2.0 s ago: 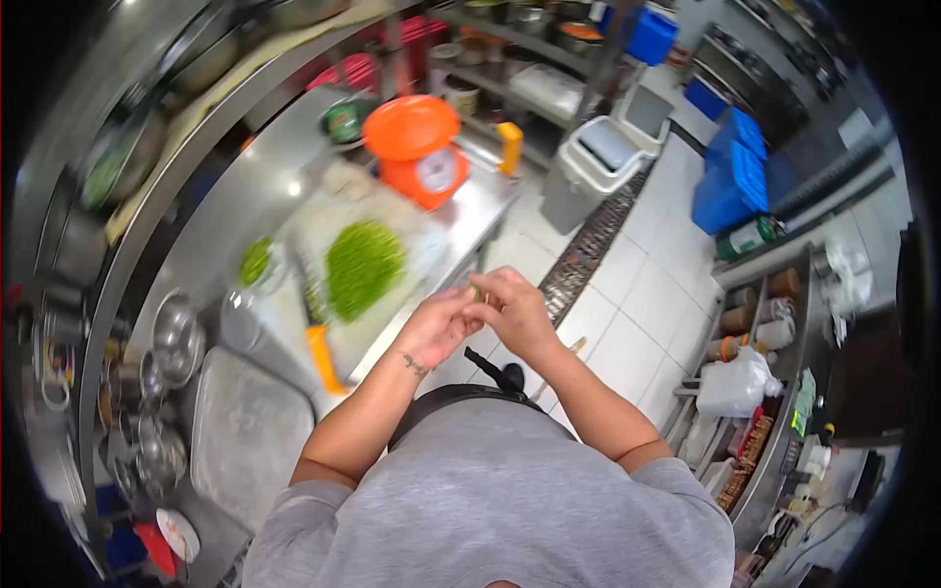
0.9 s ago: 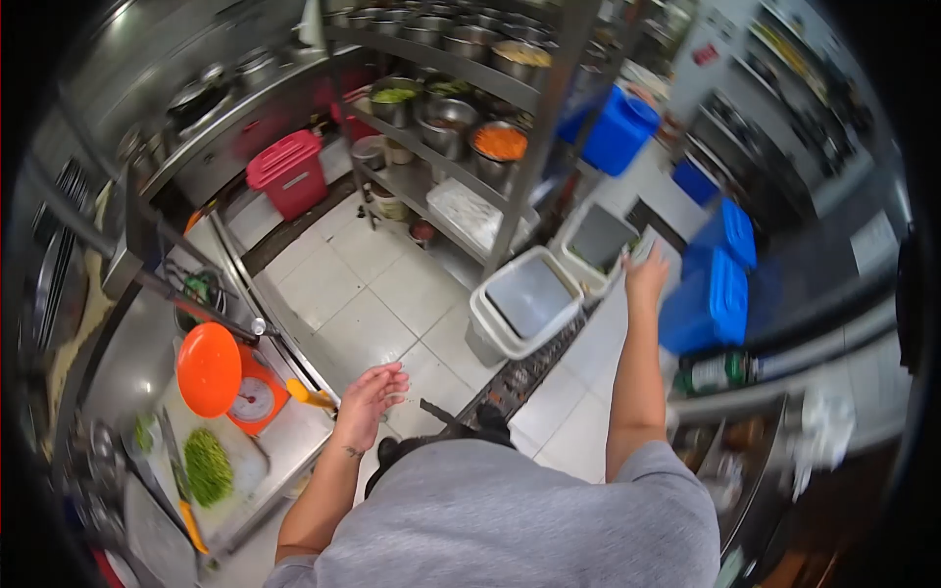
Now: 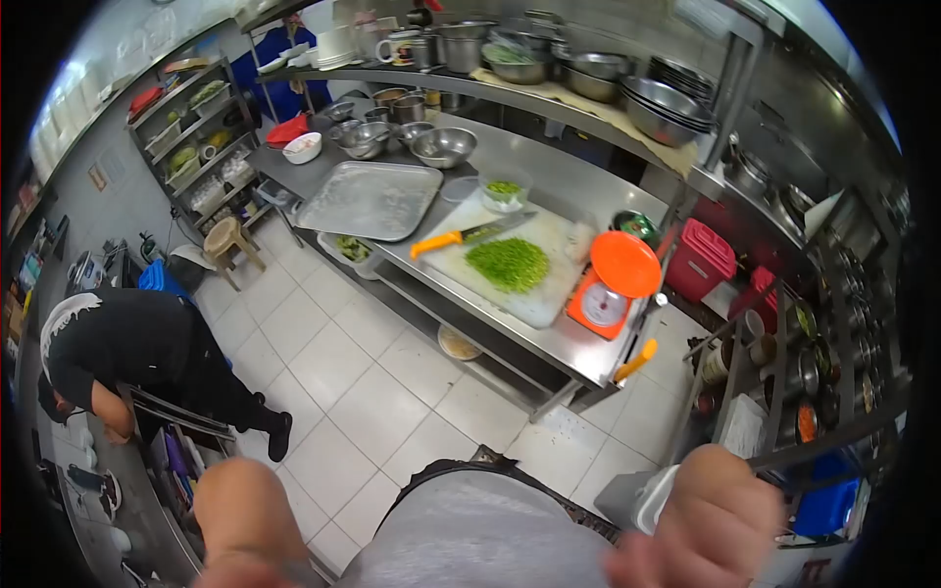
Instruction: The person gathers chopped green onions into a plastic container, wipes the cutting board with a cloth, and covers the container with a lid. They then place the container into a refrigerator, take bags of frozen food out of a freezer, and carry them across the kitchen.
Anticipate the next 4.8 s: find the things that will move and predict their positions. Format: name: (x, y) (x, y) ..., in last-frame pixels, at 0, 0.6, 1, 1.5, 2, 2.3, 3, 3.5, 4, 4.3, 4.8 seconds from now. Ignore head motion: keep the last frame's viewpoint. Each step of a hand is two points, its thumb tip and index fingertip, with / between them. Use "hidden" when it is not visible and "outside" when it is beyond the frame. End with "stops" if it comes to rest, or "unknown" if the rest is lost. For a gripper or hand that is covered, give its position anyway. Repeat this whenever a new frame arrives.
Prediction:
chef's knife with orange handle: (470, 234) (473, 238) (482, 252) (499, 244) (484, 253) (484, 243) (471, 235) (439, 202) (476, 235) (469, 242) (459, 219)
pile of chopped green onions: (509, 265) (509, 265) (509, 265) (517, 257) (508, 248) (497, 229) stops
left hand: outside (437, 258)/(438, 236) (440, 249)/(441, 238) (455, 241)/(459, 231) (440, 247)/(444, 239) (438, 230)/(448, 214) (416, 224)/(427, 208) (389, 206)/(394, 189) (426, 212)/(429, 227) (416, 213)/(416, 229) (411, 209)/(416, 223)
right hand: (611, 540)/(654, 531) (470, 291)/(468, 277) (477, 244)/(476, 228) (490, 247)/(492, 212) (511, 256)/(527, 231) (464, 255)/(471, 217) (494, 240)/(506, 204) (511, 242)/(516, 237) (456, 252)/(456, 214) (485, 255)/(487, 211) (503, 262)/(512, 243)

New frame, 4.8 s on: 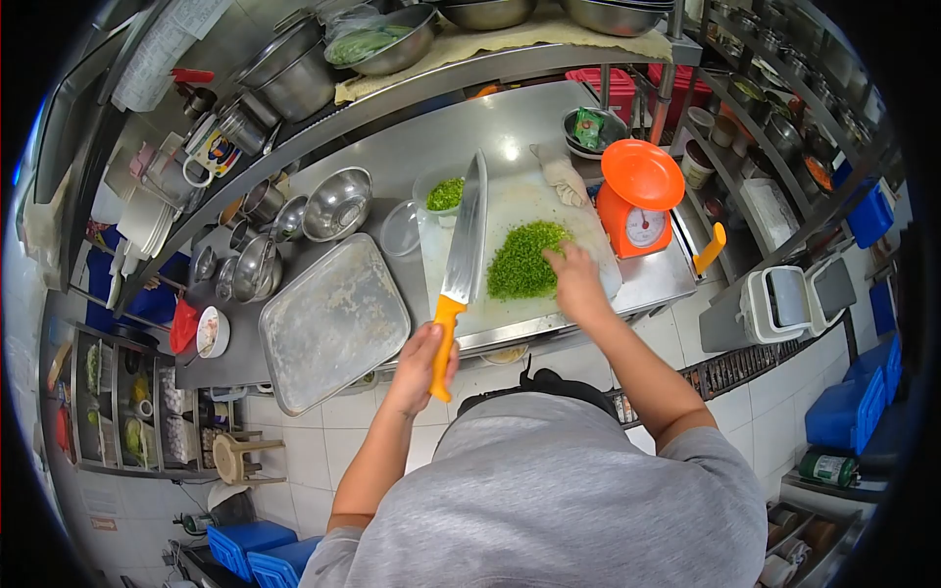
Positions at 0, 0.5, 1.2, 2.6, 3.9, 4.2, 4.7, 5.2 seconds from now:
chef's knife with orange handle: (460, 272) (668, 273) (710, 299) (705, 250) stops
pile of chopped green onions: (526, 260) (526, 260) (526, 260) (528, 221) (516, 222) (523, 230) (528, 248) (524, 244)
left hand: (439, 327)/(456, 334) (635, 345)/(637, 335) (504, 346)/(511, 335) (522, 210)/(520, 205) (476, 195)/(486, 197) (499, 210)/(503, 207) (506, 236)/(503, 228) (499, 225)/(509, 223)
right hand: (562, 278)/(550, 251) (613, 363)/(627, 338) (713, 328)/(718, 329) (528, 211)/(526, 205) (508, 198)/(503, 194) (528, 209)/(522, 209) (522, 236)/(520, 224) (528, 229)/(527, 212)

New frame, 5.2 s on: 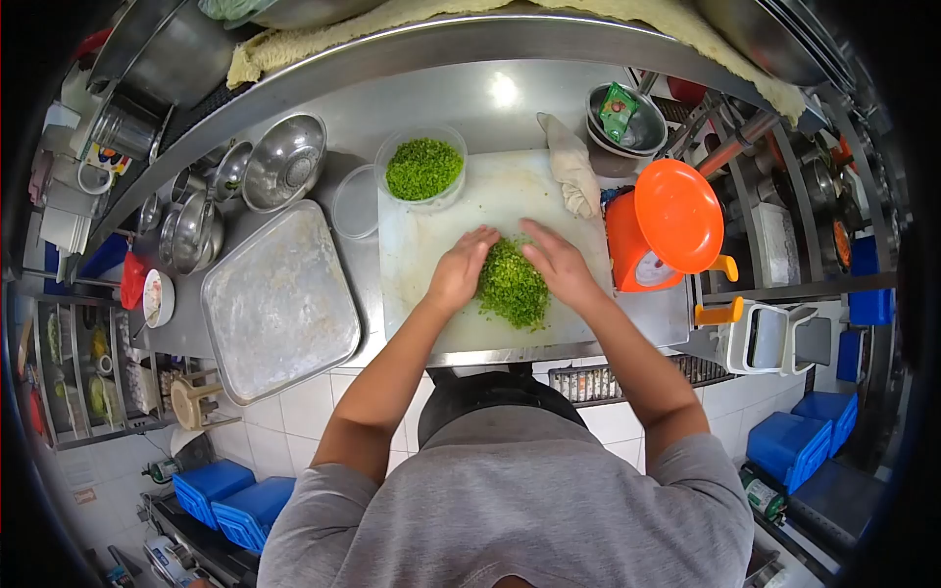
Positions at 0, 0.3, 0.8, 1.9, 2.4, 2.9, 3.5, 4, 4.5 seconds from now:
pile of chopped green onions: (512, 282) (501, 269) (500, 271) (495, 212) (416, 163) stops
left hand: (483, 245)/(496, 236) (454, 284)/(441, 259) unknown
right hand: (520, 261)/(523, 229) (502, 292)/(546, 256) (494, 320)/(536, 268) (502, 186)/(493, 175) (428, 112)/(422, 110) (490, 255)/(483, 246) (480, 240)/(472, 216) (484, 241)/(494, 201) (461, 258)/(464, 225)

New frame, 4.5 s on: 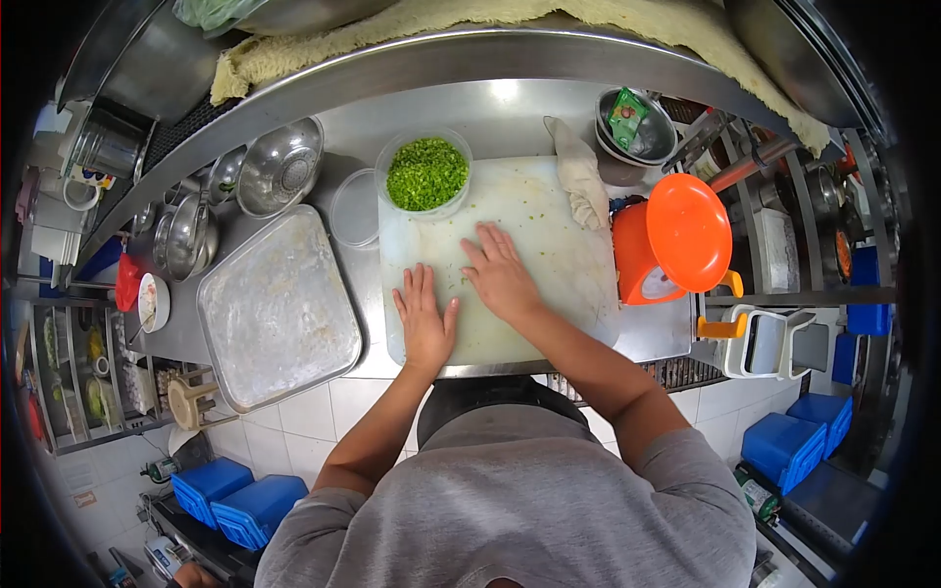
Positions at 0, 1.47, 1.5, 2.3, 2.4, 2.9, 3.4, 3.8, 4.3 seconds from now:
left hand: (452, 300)/(427, 269) (475, 261)/(454, 230) (483, 261)/(460, 227) (451, 242)/(461, 230) (457, 238)/(455, 221) (455, 261)/(464, 246) (478, 327)/(447, 284) (535, 285)/(510, 242) (450, 287)/(439, 260)
right hand: (466, 272)/(469, 237) (489, 259)/(483, 235) (491, 268)/(485, 245) (485, 219)/(486, 196) (481, 251)/(476, 227) (475, 276)/(479, 246) (541, 297)/(517, 284) (424, 162)/(420, 146) (510, 295)/(555, 261)

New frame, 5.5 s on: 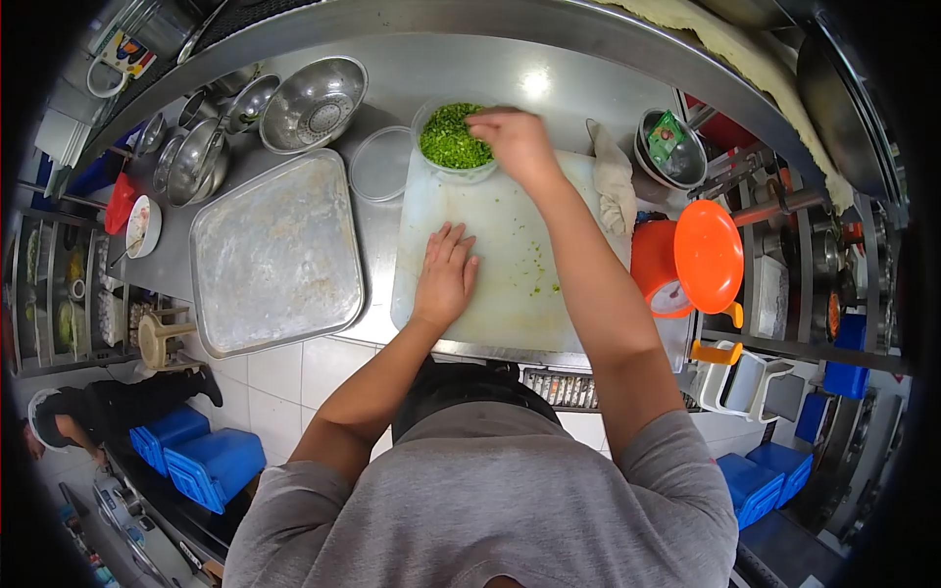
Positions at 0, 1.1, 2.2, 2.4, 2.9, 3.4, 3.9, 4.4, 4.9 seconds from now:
off-white wiping cloth: (612, 181) (612, 181) (612, 181) (610, 163) (561, 189) (531, 288) (651, 351) (542, 378) (504, 372)
left hand: (476, 260)/(471, 240) (478, 261)/(469, 231) (514, 239)/(511, 210) (570, 240)/(567, 207) (448, 362)/(469, 380) (519, 365)/(543, 371) (517, 367)/(539, 373) (505, 358)/(526, 362) (494, 349)/(505, 350)
right hand: (480, 126)/(477, 113) (544, 306)/(528, 278) (550, 269)/(556, 239) (604, 174)/(615, 157) (583, 199)/(578, 175) (541, 321)/(530, 307) (673, 373)/(672, 347) (546, 367)/(554, 360) (501, 378)/(500, 360)

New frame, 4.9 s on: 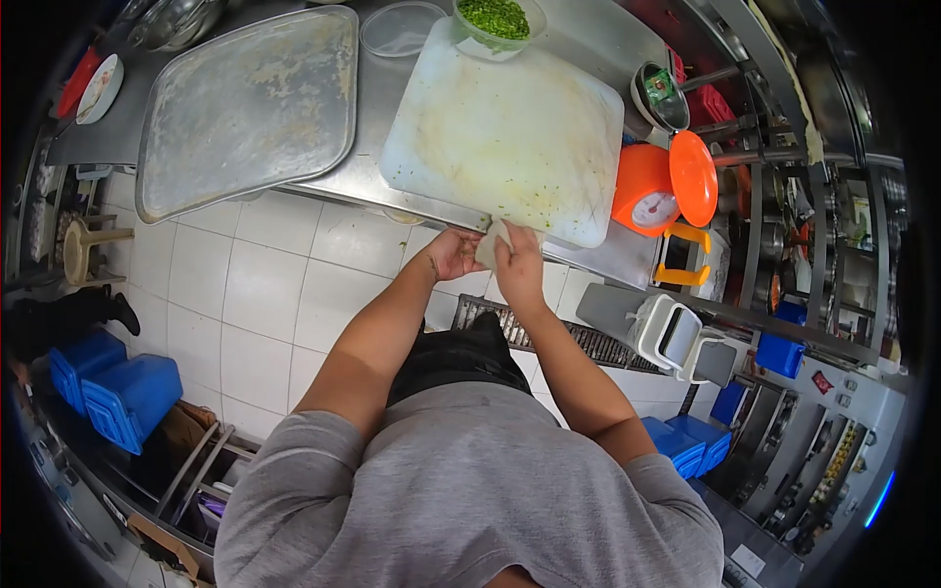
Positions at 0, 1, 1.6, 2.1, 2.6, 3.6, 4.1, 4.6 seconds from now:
clear round plastic container: (496, 24) (496, 24) (496, 24) (496, 24) (496, 24) (496, 24) (491, 24) (498, 61)
off-white wiping cloth: (493, 244) (574, 174) (527, 171) (486, 214) (539, 262) (430, 279) (540, 190) (540, 190)
left hand: (471, 231)/(484, 233) (497, 241)/(518, 253) (492, 239)/(511, 250) (489, 238)/(507, 243) (528, 244)/(544, 251) (354, 317)/(371, 316) (404, 56)/(413, 71) (596, 48)/(591, 25)
right hand: (497, 243)/(496, 225) (569, 190)/(573, 170) (523, 189)/(514, 168) (477, 249)/(470, 228) (567, 279)/(564, 260) (457, 276)/(446, 271) (541, 65)/(555, 36) (569, 98)/(570, 78)

